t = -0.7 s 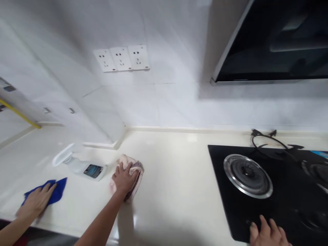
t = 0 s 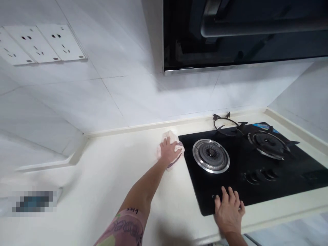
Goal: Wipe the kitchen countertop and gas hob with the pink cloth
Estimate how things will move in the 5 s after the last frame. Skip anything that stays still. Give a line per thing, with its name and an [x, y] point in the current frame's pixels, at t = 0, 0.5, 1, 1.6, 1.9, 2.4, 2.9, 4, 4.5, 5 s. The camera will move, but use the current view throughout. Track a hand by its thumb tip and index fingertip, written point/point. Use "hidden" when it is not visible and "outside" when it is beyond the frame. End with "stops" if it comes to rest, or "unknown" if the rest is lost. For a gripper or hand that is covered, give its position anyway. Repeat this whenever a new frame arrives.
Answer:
pink cloth: [171, 148] [186, 218] [112, 234] [159, 172] [176, 145] [188, 141] [199, 201] [188, 209] [228, 176] [209, 210]
left hand: [179, 149]/[175, 143] [201, 242]/[198, 214] [123, 238]/[122, 220] [165, 171]/[165, 163] [179, 142]/[178, 136] [194, 143]/[192, 138] [214, 227]/[212, 207] [129, 191]/[128, 182] stops
right hand: [218, 198]/[223, 189] [219, 198]/[224, 189] [220, 199]/[224, 190] [217, 198]/[222, 189] [215, 198]/[221, 187] [216, 196]/[221, 187] [223, 198]/[222, 189] [191, 215]/[189, 205] [218, 174]/[224, 167] [211, 223]/[211, 213]

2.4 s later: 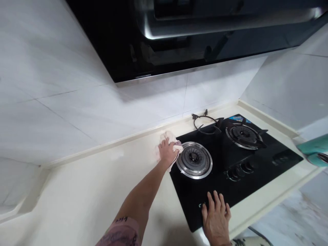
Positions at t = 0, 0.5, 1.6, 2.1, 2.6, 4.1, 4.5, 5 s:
pink cloth: [171, 148] [188, 216] [178, 229] [213, 179] [199, 222] [228, 187] [211, 209] outside
left hand: [176, 150]/[174, 144] [205, 243]/[201, 220] [109, 228]/[108, 214] [109, 227]/[108, 215] [110, 226]/[107, 214] [114, 229]/[111, 216] [116, 230]/[113, 217] outside/[111, 240]
right hand: [204, 205]/[208, 193] [210, 207]/[209, 194] [181, 236]/[178, 224] [203, 179]/[209, 170] [202, 237]/[201, 226] [225, 190]/[226, 179] [206, 216]/[208, 203] outside

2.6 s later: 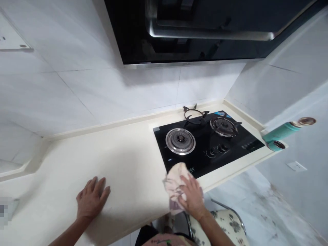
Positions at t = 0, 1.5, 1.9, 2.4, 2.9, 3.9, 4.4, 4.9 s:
pink cloth: [179, 186] [204, 161] [189, 176] [167, 201] [106, 232] outside outside outside
left hand: [105, 186]/[103, 179] [108, 189]/[106, 181] [110, 189]/[108, 181] [105, 205]/[105, 196] outside outside outside outside
right hand: [180, 195]/[180, 188] [201, 163]/[204, 156] [184, 180]/[187, 172] [168, 220]/[166, 207] outside/[98, 243] outside unknown

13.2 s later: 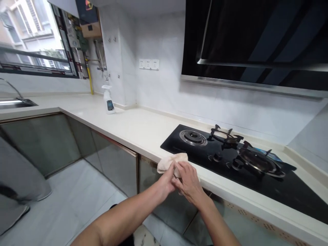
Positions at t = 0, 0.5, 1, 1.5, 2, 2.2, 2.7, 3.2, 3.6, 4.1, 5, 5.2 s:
pink cloth: [172, 165] [169, 165] [144, 150] [209, 184] [292, 201] [276, 198] [243, 191] [258, 181] [236, 160] [207, 147] [203, 165] [244, 185]
right hand: [173, 179]/[174, 165] [163, 168]/[165, 159] [142, 157]/[143, 147] [214, 188]/[215, 182] [314, 192]/[320, 189] unknown

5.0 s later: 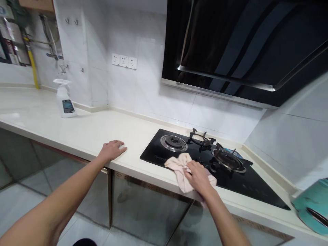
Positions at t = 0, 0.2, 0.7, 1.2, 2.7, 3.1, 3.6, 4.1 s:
pink cloth: [188, 174] [223, 188] [213, 186] [209, 182] [151, 171] [146, 170] [217, 195] [256, 211]
right hand: [185, 171]/[186, 171] [215, 177]/[216, 177] [202, 170]/[203, 169] [199, 164]/[202, 160] [138, 161]/[141, 158] [128, 174]/[129, 164] [202, 196]/[202, 182] [244, 192]/[246, 191]

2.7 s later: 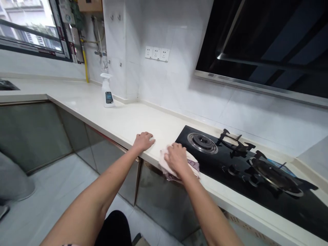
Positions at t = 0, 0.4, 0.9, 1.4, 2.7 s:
pink cloth: [178, 166] [174, 164] [257, 211] outside [195, 161]
right hand: [166, 154]/[169, 152] [157, 164]/[158, 155] [236, 207]/[237, 191] [300, 220]/[302, 218] [189, 162]/[196, 150]

